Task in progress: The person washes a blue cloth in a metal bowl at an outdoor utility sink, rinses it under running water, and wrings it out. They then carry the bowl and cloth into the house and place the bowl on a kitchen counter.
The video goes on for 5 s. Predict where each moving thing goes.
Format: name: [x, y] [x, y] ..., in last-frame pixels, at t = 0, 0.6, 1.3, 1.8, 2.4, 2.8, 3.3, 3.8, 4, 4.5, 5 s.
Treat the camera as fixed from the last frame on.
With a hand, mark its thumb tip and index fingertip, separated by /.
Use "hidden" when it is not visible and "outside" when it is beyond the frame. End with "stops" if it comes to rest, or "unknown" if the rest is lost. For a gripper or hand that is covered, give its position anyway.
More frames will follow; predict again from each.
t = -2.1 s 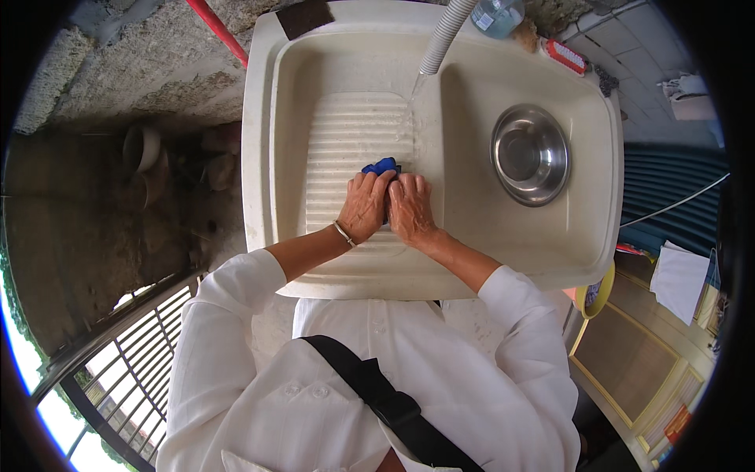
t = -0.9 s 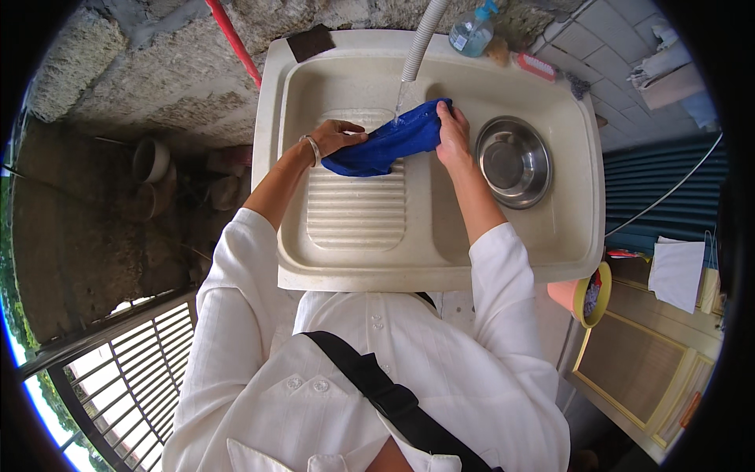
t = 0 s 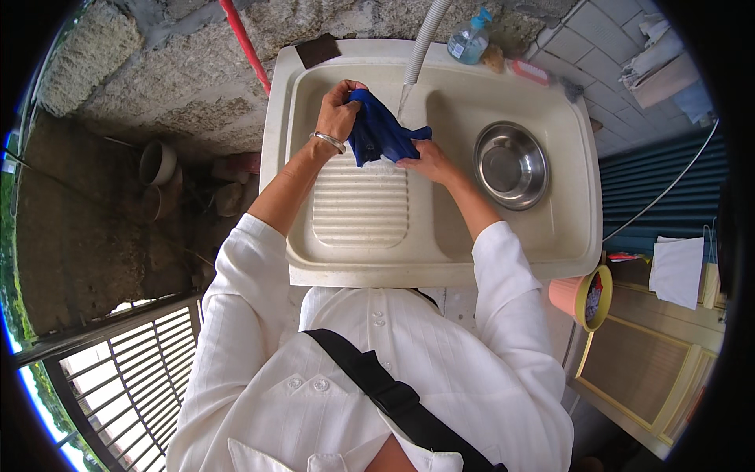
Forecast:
blue cloth: [380, 130] [389, 157] [390, 166] [388, 153] [387, 146] [375, 173] [377, 185] [379, 188] [382, 181] [367, 160] [350, 170]
left hand: [355, 103]/[363, 91] [380, 214]/[402, 183] [371, 147]/[372, 126] [341, 142]/[335, 120] [358, 134]/[354, 118] [364, 188]/[360, 161] [365, 200]/[361, 169] [365, 192]/[360, 160] [365, 153]/[358, 129] [355, 149]/[354, 125] [377, 233]/[360, 215]
right hand: [398, 162]/[404, 149] [433, 117]/[422, 108] [388, 138]/[391, 116] [364, 152]/[364, 129] [356, 203]/[360, 176] [373, 188]/[371, 161] [376, 198]/[371, 171] [373, 186]/[369, 160] [370, 145]/[367, 124] [401, 160]/[390, 144] [359, 166]/[354, 145]

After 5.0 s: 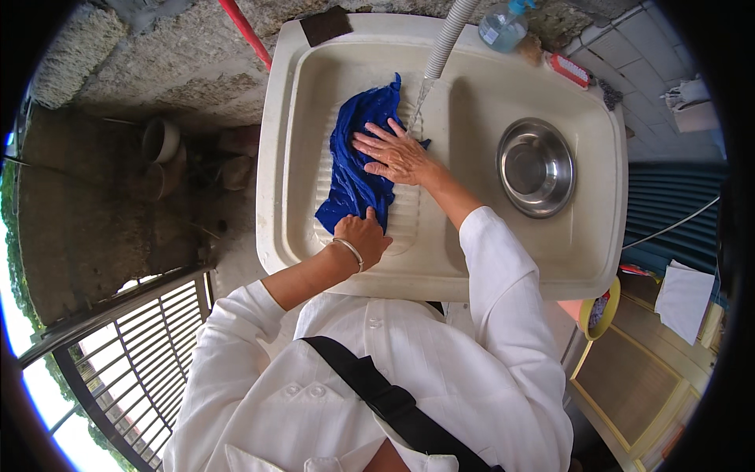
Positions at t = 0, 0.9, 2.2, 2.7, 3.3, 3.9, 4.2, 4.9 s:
blue cloth: [359, 163] [375, 143] [389, 187] [393, 191] [395, 197] [379, 191] [397, 127] [401, 99]
left hand: [383, 236]/[367, 213] [388, 187]/[379, 154] [386, 147]/[373, 119] [394, 158]/[385, 128] [397, 137]/[389, 127] [415, 70]/[416, 78] [340, 19]/[345, 24] [392, 107]/[383, 85]
right hand: [370, 159]/[365, 134] [388, 159]/[381, 133] [387, 134]/[383, 109] [397, 138]/[396, 112] [426, 124]/[435, 127] [365, 151]/[367, 152] [409, 146]/[413, 152] [411, 84]/[415, 54]

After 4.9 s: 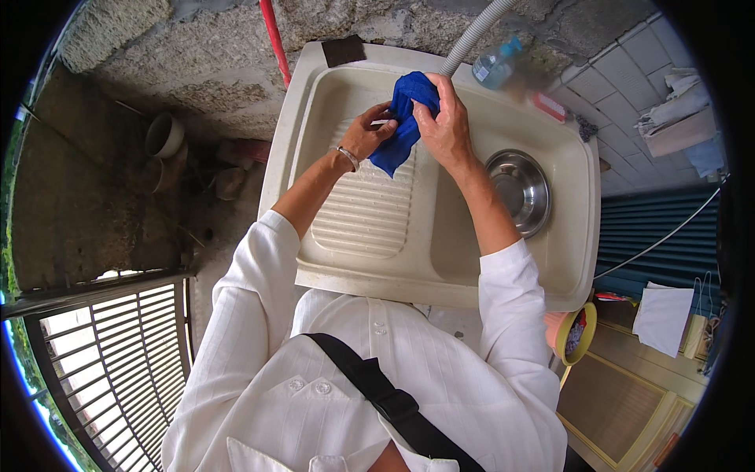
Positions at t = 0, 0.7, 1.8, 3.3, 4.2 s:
blue cloth: [405, 118] [402, 133] [385, 141] stops
left hand: [395, 126]/[389, 108] [382, 126]/[410, 134] [397, 193]/[385, 160] unknown
right hand: [417, 104]/[423, 80] [404, 128]/[414, 122] [410, 146]/[419, 134] [406, 151]/[415, 138] [406, 152]/[418, 138]

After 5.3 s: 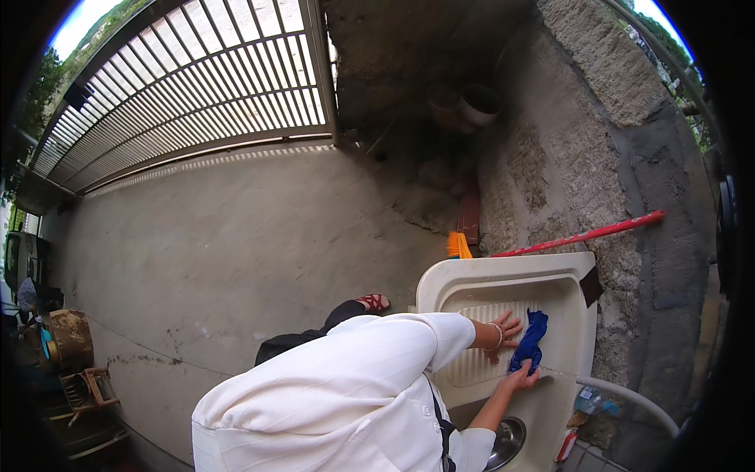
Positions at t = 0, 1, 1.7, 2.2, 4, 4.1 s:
blue cloth: [530, 342] [526, 367] [526, 355] [534, 361] stops
left hand: [493, 365]/[516, 346] [534, 352]/[530, 358] [533, 343]/[528, 361] [537, 339]/[534, 358] [535, 369]/[526, 370] [539, 368]/[529, 372]
right hand: [533, 361]/[539, 365] [535, 372]/[546, 368] [517, 368]/[532, 365] [527, 373]/[541, 370] [554, 373]/[551, 354] [555, 376]/[553, 353]

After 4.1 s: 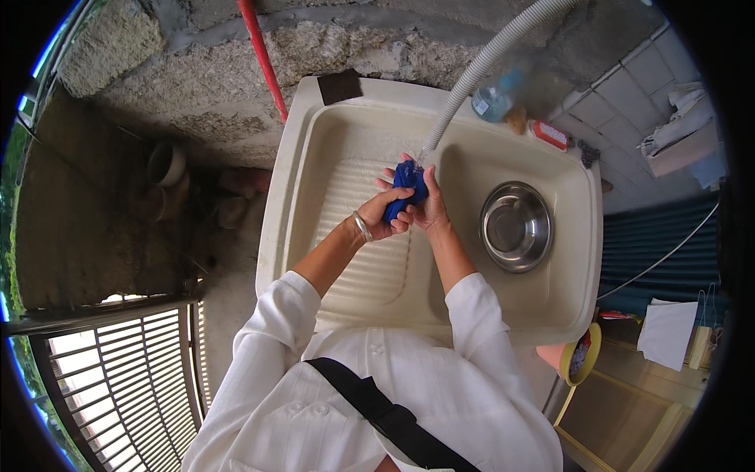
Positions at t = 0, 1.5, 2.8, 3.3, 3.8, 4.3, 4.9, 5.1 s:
blue cloth: [405, 189] [399, 189] [337, 234] [303, 238] [314, 242] [318, 250] [340, 248] [342, 243]
metal bowl: [516, 227] [516, 227] [460, 200] [414, 189] [498, 218] [392, 178] [443, 191] [449, 218]
left hand: [410, 190]/[414, 200] [409, 219]/[394, 205] [333, 221]/[347, 225] [299, 225]/[316, 227] [309, 233]/[323, 235] [313, 239]/[327, 241] [339, 234]/[351, 237] [341, 230]/[351, 232]
right hand: [430, 167]/[404, 159] [394, 177]/[395, 183] [480, 246]/[480, 248] [443, 231]/[441, 236] [523, 254]/[541, 239] [441, 191]/[450, 174] [492, 203]/[499, 191] [506, 231]/[516, 215]

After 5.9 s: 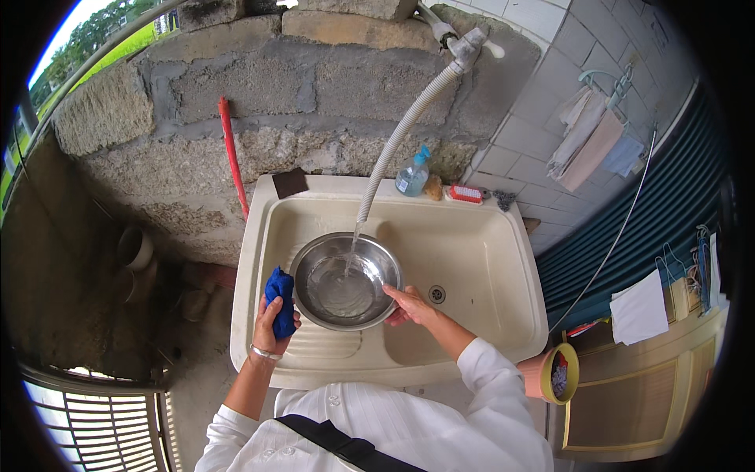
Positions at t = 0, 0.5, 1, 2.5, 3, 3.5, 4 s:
blue cloth: [280, 302] [313, 312] [313, 322] [335, 302] [369, 326] [405, 315] [454, 291]
left hand: [278, 298]/[280, 288] [316, 310]/[315, 298] [316, 317]/[317, 308] [324, 289]/[346, 291] [369, 311]/[380, 315] [412, 324]/[401, 294] [438, 274]/[425, 270]
right hand: [386, 289]/[387, 299] [483, 36]/[494, 34] [468, 32]/[487, 41] [378, 267]/[376, 244] [378, 292]/[365, 285] [414, 284]/[407, 281] [495, 272]/[478, 288]

